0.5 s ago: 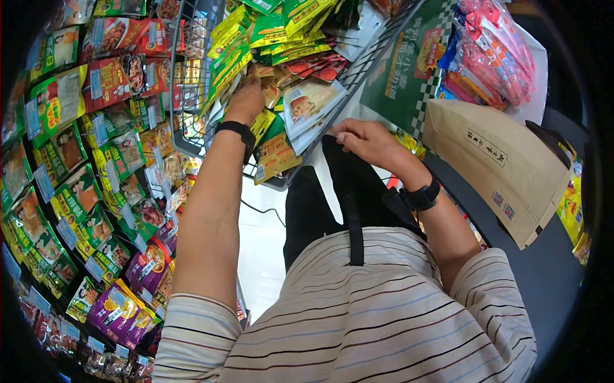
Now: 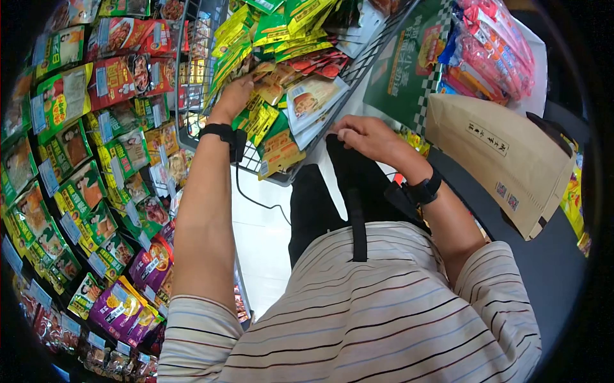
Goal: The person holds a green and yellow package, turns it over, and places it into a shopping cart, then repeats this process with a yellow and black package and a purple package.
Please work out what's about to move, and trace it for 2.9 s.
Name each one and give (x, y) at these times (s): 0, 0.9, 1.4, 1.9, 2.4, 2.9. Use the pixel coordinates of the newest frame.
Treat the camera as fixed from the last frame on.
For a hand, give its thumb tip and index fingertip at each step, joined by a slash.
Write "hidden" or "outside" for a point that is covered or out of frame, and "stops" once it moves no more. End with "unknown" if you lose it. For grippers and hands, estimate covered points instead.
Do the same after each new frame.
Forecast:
yellow and black package with orange block: (270, 81) (265, 99) (192, 205) (190, 269) (165, 271) (169, 271)
left hand: (253, 81)/(252, 77) (224, 116)/(234, 98) (145, 240)/(161, 207) (134, 291)/(132, 259) (169, 295)/(166, 269) (185, 290)/(180, 268)
right hand: (343, 134)/(338, 131) (324, 122)/(317, 120) (211, 189)/(183, 117) (177, 240)/(192, 228) (152, 256)/(169, 246) (158, 266)/(168, 259)

